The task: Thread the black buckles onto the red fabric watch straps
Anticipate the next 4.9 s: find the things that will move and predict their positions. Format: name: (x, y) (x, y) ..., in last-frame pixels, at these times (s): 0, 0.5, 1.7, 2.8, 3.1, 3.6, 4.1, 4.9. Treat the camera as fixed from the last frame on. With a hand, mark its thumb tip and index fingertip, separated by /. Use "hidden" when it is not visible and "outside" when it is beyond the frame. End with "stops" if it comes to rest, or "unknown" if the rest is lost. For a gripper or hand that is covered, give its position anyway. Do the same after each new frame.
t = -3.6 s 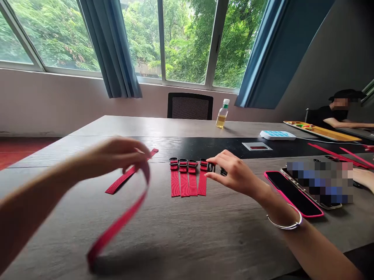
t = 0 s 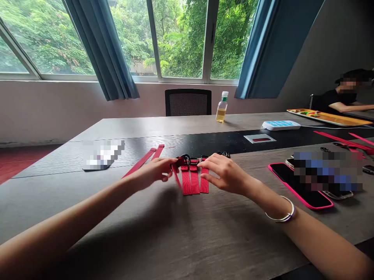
red fabric watch strap: (176, 176) (168, 224) (206, 212) (194, 226) (197, 222) (188, 198) (193, 209) (203, 211)
black loop buckle: (183, 158) hidden hidden hidden (192, 189) (191, 188) (190, 187) (192, 191)
black slider buckle: (176, 166) hidden hidden hidden hidden hidden hidden (190, 210)
left hand: (178, 160)/(178, 170) (183, 179)/(190, 193) (189, 187)/(189, 196) (191, 203)/(185, 202) (190, 197)/(186, 196) (193, 194)/(188, 193) (193, 188)/(187, 194) (193, 197)/(189, 200)
right hand: (201, 175)/(198, 169) (189, 189)/(181, 182) (190, 184)/(189, 187) (191, 195)/(192, 206) (195, 191)/(197, 197) (194, 188)/(188, 188) (197, 186)/(196, 191) (194, 193)/(196, 195)

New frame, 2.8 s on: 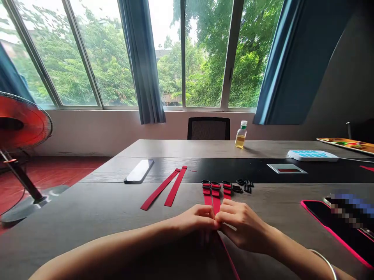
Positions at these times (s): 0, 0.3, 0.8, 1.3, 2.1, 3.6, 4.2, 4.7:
red fabric watch strap: (225, 249) (227, 246) (215, 220) (222, 233) (230, 237) (223, 216) (224, 209) (227, 208)
black slider buckle: hidden hidden hidden hidden (219, 232) hidden (219, 224) hidden
left hand: (220, 227)/(213, 226) (218, 220)/(213, 220) (221, 217)/(215, 217) (221, 211)/(214, 218) (222, 221)/(216, 224) (223, 216)/(220, 218) stops
right hand: (219, 219)/(219, 231) (223, 214)/(225, 222) (221, 212)/(214, 212) (223, 211)/(223, 216) (221, 217)/(223, 220) (220, 208)/(217, 212) (229, 201)/(232, 206) (230, 203)/(234, 207)

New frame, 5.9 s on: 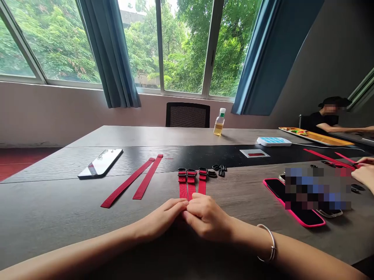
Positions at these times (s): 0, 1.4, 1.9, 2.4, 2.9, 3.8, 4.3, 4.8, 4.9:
red fabric watch strap: (183, 214) (181, 199) (200, 217) (183, 206) (189, 196) (170, 200) (139, 193) (149, 191) (156, 183)
red fabric watch strap: (183, 187) (183, 187) (183, 187) (183, 187) (183, 187) (183, 187) (183, 187) (174, 208) (171, 213)
black loop buckle: hidden (194, 206) (219, 168) (215, 167) stops
black slider buckle: hidden (162, 192) (173, 201) (183, 209) (204, 190) (223, 184) (223, 180) stops
black loop buckle: (182, 170) (182, 170) (182, 170) (182, 170) (182, 170) (182, 170) (182, 170) (180, 181) (177, 184)
black slider buckle: (182, 178) (182, 178) (182, 178) (182, 178) (182, 178) (182, 178) (182, 178) (177, 191) (174, 194)
left hand: (190, 206)/(188, 214) (172, 182)/(167, 192) (183, 208)/(181, 207) (182, 210)/(189, 192) (183, 201)/(185, 193) (140, 185)/(147, 180) (160, 159)/(155, 161) (165, 191)/(171, 174) (169, 187)/(173, 169)
right hand: (183, 215)/(190, 227) (191, 219)/(190, 211) (216, 180)/(214, 173) (180, 221)/(175, 204) (200, 201)/(196, 190) (222, 191)/(218, 185) (195, 202)/(191, 190) (185, 258)/(170, 228) (184, 271)/(166, 237)

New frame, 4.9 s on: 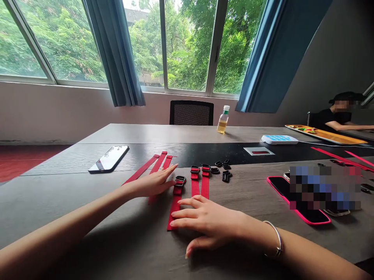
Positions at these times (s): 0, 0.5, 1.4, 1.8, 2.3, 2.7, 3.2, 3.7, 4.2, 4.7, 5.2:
red fabric watch strap: (161, 177) (164, 166) (161, 172) stops
red fabric watch strap: (175, 204) (175, 204) (166, 208) (164, 219) (171, 226) (169, 218) (204, 225) (194, 218) (205, 213) (201, 221) (192, 230)
black loop buckle: (181, 179) (180, 179) (186, 190) (186, 196) (189, 192) (186, 185) hidden hidden hidden hidden (191, 202)
black slider buckle: (178, 188) (177, 188) (179, 197) (180, 200) (184, 196) (183, 194) hidden hidden hidden hidden hidden
left hand: (173, 182)/(177, 166) (172, 181)/(176, 170) (186, 185)/(182, 188) (189, 186)/(189, 192) (189, 186)/(191, 194) (188, 183)/(186, 193) (190, 196)/(187, 197) (187, 192)/(188, 193) (192, 198)/(188, 196) (191, 205)/(189, 200) (194, 206)/(188, 201)
right hand: (187, 259)/(171, 228) (184, 256)/(169, 228) (179, 242)/(173, 222) (185, 207)/(185, 194) (197, 191)/(187, 190) (190, 196)/(186, 193) (188, 198)/(186, 198) (188, 197)/(183, 196) (186, 198)/(187, 201) (197, 203)/(192, 208) (197, 205)/(202, 209)

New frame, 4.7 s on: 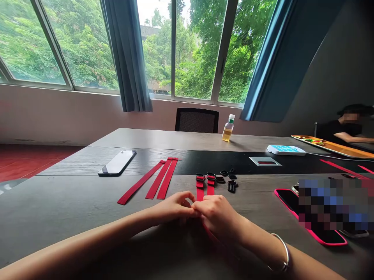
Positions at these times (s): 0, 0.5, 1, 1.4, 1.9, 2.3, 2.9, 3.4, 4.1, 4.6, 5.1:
red fabric watch strap: (209, 232) (201, 240) (201, 221) (207, 218) (201, 223) (197, 252) (210, 220) (209, 237) (204, 221) (202, 207) (213, 197)
black loop buckle: hidden (200, 211) (197, 205) (198, 196) (198, 202) (201, 211) (201, 200) (201, 202) (199, 200) (199, 199) (203, 200)
black slider buckle: hidden hidden hidden hidden hidden hidden (199, 213) (197, 215) (195, 218) (193, 216) (191, 214)
left hand: (199, 214)/(195, 208) (202, 215)/(195, 209) (202, 215)/(196, 208) (202, 205)/(196, 208) (200, 206)/(191, 215) (201, 219)/(194, 223) (203, 203)/(199, 213) (205, 215)/(197, 219) (203, 208)/(199, 216) (201, 206)/(198, 216) (197, 205)/(194, 214)
right hand: (203, 212)/(198, 217) (204, 214)/(210, 219) (199, 213)/(201, 219) (201, 203)/(203, 214) (197, 210)/(203, 220) (202, 217)/(214, 227) (207, 206)/(207, 212) (205, 211)/(212, 224) (201, 206)/(202, 209) (203, 210)/(207, 209) (223, 193)/(227, 199)

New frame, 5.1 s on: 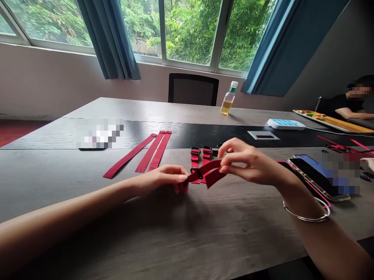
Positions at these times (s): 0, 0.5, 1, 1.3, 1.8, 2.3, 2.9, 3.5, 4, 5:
red fabric watch strap: (207, 169) (189, 170) (179, 139) (199, 175) (201, 180) (207, 197) (205, 168) (176, 171) (182, 164) (181, 167)
black loop buckle: (196, 173) (212, 158) (222, 149) hidden hidden hidden hidden hidden hidden hidden
black slider buckle: (182, 187) (180, 174) (163, 146) (169, 152) (182, 164) (196, 178) (204, 166) (191, 194) (197, 176) (190, 190)
left hand: (189, 177)/(186, 186) (186, 165)/(188, 178) (165, 143)/(167, 152) (190, 180)/(195, 180) (194, 181)/(196, 170) (189, 181)/(194, 175) (171, 150)/(170, 153) (161, 138)/(159, 143) (153, 131)/(152, 138) (184, 173)/(180, 162)
right hand: (220, 165)/(223, 171) (197, 176)/(188, 168) (227, 154)/(218, 150) (193, 187)/(189, 169) (187, 189)/(186, 174) (196, 185)/(198, 167) (206, 174)/(202, 171) (196, 190)/(192, 190) (200, 180)/(195, 179) (178, 199)/(186, 182)

